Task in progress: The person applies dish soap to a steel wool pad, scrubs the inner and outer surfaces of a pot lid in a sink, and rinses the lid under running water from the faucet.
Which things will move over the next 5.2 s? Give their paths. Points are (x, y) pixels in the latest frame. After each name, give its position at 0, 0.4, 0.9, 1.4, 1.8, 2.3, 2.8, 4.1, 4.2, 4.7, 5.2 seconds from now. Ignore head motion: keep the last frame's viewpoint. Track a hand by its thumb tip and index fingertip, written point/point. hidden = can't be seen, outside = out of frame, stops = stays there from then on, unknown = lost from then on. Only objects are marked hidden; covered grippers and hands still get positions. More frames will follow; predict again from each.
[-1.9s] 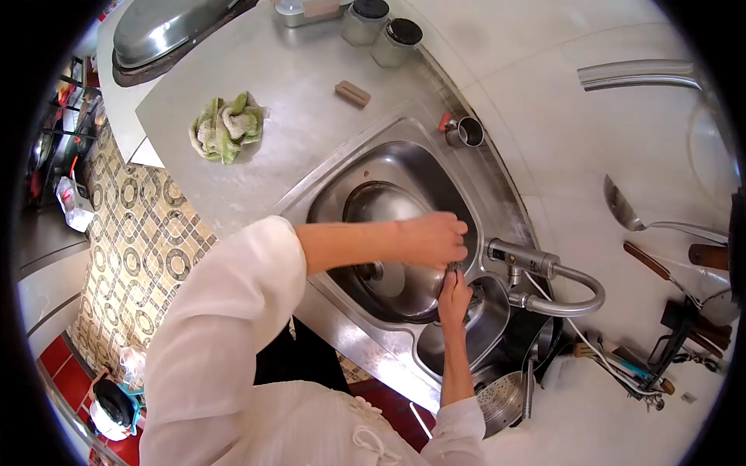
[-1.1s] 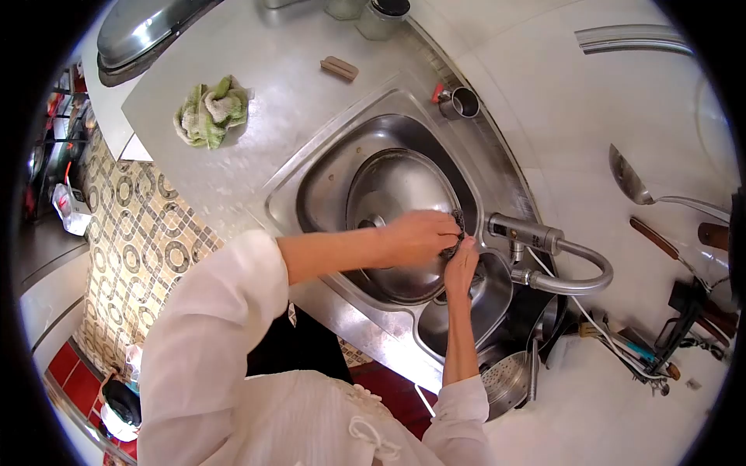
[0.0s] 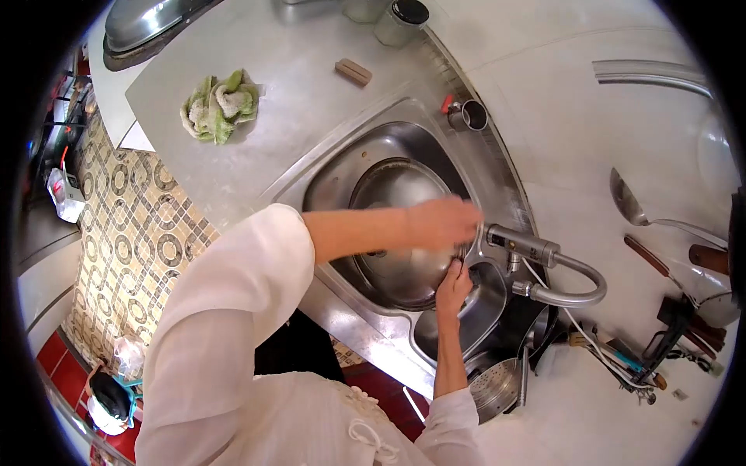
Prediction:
round steel pot lid with black knob: (406, 233) (411, 232) (409, 229) (398, 231) (398, 237) (398, 235) (386, 233) (421, 241) (424, 244) stops
grey steel wool pad: (462, 242) (413, 161) (465, 256) (456, 266) (411, 176) (433, 199) (451, 244) (450, 224) (457, 220) (448, 265) hidden
left hand: (451, 237)/(460, 231) (412, 165)/(411, 153) (456, 238)/(472, 233) (456, 251)/(459, 245) (412, 178)/(419, 172) (421, 203)/(432, 195) (438, 244)/(438, 237) (443, 250)/(456, 220) (444, 240)/(450, 211) (434, 280)/(446, 252) (454, 267)/(463, 246)
right hand: (457, 259)/(452, 260) (462, 251)/(455, 253) (443, 246)/(452, 241) (445, 260)/(446, 262) (452, 251)/(447, 256) (451, 252)/(445, 255) (449, 252)/(445, 258) (470, 264)/(456, 270) (472, 267)/(458, 272) (471, 273)/(458, 275) (466, 274)/(456, 273)

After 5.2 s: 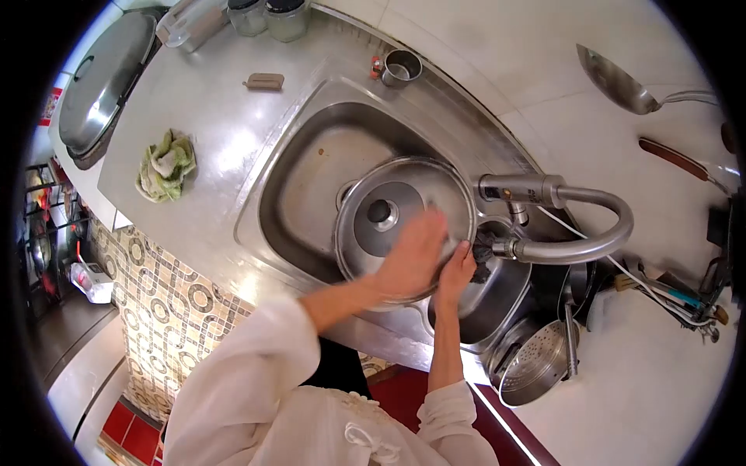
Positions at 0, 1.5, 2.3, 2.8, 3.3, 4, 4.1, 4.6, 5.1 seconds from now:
grey steel wool pad: hidden (468, 209) (421, 167) (427, 212) (440, 206) (460, 196) (455, 201) (436, 225) (419, 191)
left hand: (436, 241)/(439, 214) (461, 222)/(474, 209) (430, 184)/(429, 162) (427, 232)/(427, 202) (437, 242)/(453, 222) (461, 215)/(468, 200) (460, 244)/(468, 228) (439, 234)/(432, 204) (431, 224)/(415, 192)
right hand: (461, 243)/(452, 245) (432, 260)/(436, 251) (467, 228)/(455, 230) (471, 235)/(456, 238) (483, 239)/(455, 248) (455, 253)/(446, 246) (478, 230)/(455, 226) (465, 237)/(453, 246) (464, 248)/(454, 250)

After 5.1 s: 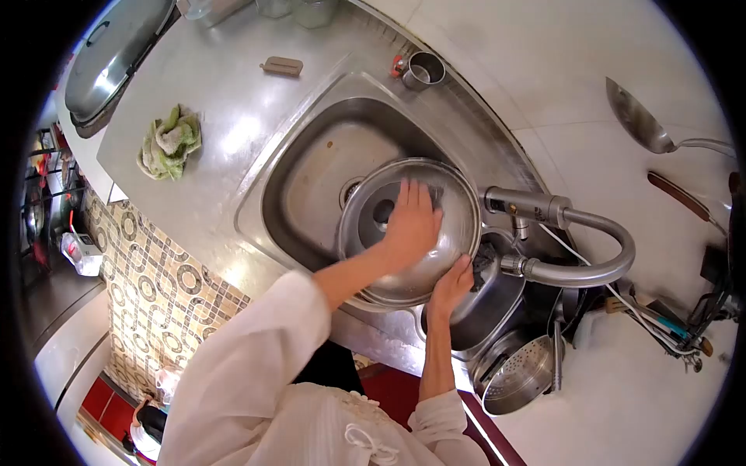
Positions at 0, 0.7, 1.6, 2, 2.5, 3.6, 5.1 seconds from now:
round steel pot lid with black knob: (409, 232) (407, 234) (406, 230) (404, 226) (396, 202) (405, 225) (410, 223)
grey steel wool pad: (429, 197) (426, 195) (437, 252) (424, 221) (403, 158) (467, 201) (451, 163)
left hand: (437, 230)/(425, 198) (433, 223)/(427, 193) (432, 276)/(442, 249) (417, 241)/(426, 209) (415, 184)/(400, 154) (461, 235)/(477, 208) (458, 198)/(463, 185)
right hand: (466, 257)/(454, 258) (467, 259)/(456, 257) (463, 262)/(453, 259) (456, 233)/(456, 233) (460, 217)/(451, 225) (469, 258)/(452, 257) (456, 265)/(445, 269)

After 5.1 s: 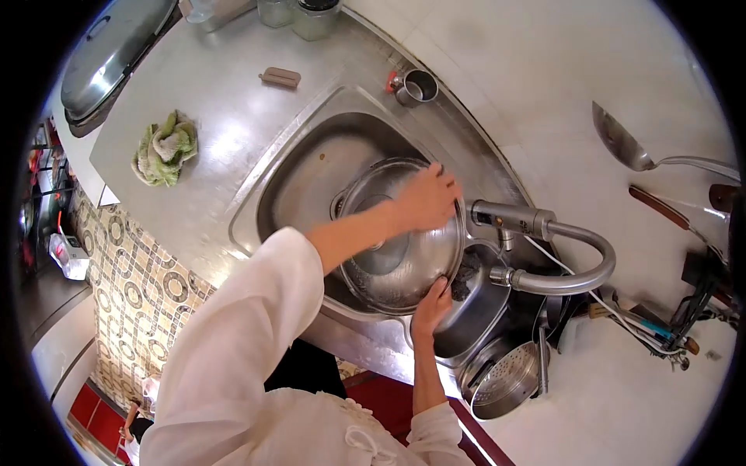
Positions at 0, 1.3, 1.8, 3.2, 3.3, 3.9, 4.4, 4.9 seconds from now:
grey steel wool pad: (442, 178) (453, 228) (408, 199) (310, 235) (315, 239) (315, 243) (320, 252) (400, 201)
left hand: (448, 212)/(453, 199) (449, 240)/(449, 212) (426, 211)/(396, 179) (314, 247)/(306, 231) (316, 248)/(309, 233) (319, 254)/(320, 247) (319, 263)/(317, 246) (420, 225)/(409, 196)
right hand: (446, 276)/(434, 279) (457, 259)/(450, 260) (446, 239)/(454, 236) (441, 221)/(469, 217) (447, 216)/(471, 213) (454, 221)/(459, 212) (462, 236)/(455, 241) (451, 245)/(444, 249)

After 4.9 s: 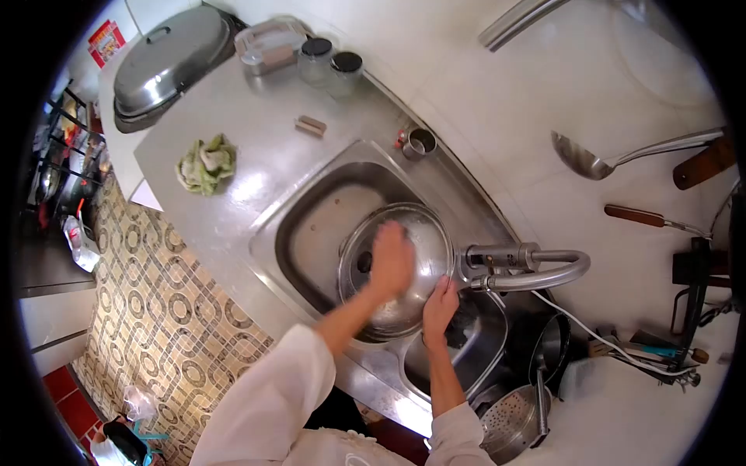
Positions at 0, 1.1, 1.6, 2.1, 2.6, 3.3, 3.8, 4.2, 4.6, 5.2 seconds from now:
grey steel wool pad: (400, 234) (430, 216) (417, 247) (393, 230) (420, 275) (408, 209) (414, 232) (424, 233) (411, 258) (410, 240)
left hand: (416, 256)/(407, 231) (432, 228)/(435, 205) (427, 261)/(430, 240) (422, 247)/(403, 224) (426, 276)/(410, 251) (422, 218)/(425, 199) (424, 235)/(417, 222) (431, 254)/(433, 244) (421, 263)/(400, 240) (417, 261)/(403, 234)
right hand: (443, 275)/(438, 281) (444, 287)/(436, 295) (452, 269)/(438, 273) (451, 282)/(446, 289) (457, 283)/(451, 290) (443, 295)/(440, 297) (457, 265)/(445, 276) (447, 266)/(441, 273) (451, 279)/(446, 286) (454, 282)/(450, 287)

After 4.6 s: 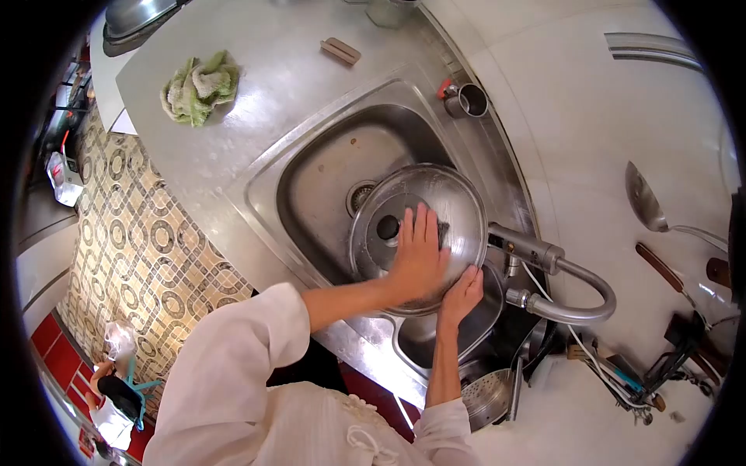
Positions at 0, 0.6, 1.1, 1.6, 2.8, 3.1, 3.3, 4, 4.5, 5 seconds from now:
round steel pot lid with black knob: (417, 239) (422, 242) (418, 245) (417, 243) (424, 241) (395, 227) (390, 248) (387, 209) (404, 227) (411, 232)
grey steel wool pad: (437, 233) (440, 212) (392, 269) (395, 205) (385, 139) (381, 116) (360, 190) (386, 265) (414, 227) (457, 218)
left hand: (446, 241)/(428, 210) (443, 237)/(433, 204) (399, 277)/(391, 248) (397, 216)/(418, 198) (457, 226)/(471, 202) (390, 123)/(386, 111) (366, 201)/(362, 183) (392, 273)/(387, 254) (428, 231)/(421, 213) (456, 223)/(454, 206)
right hand: (474, 266)/(465, 269) (476, 270)/(468, 270) (475, 275)/(467, 274) (475, 272)/(466, 271) (466, 270)/(457, 274) (409, 278)/(419, 281) (409, 296)/(411, 291) (432, 256)/(440, 246) (452, 250)/(467, 234) (448, 264)/(468, 246)

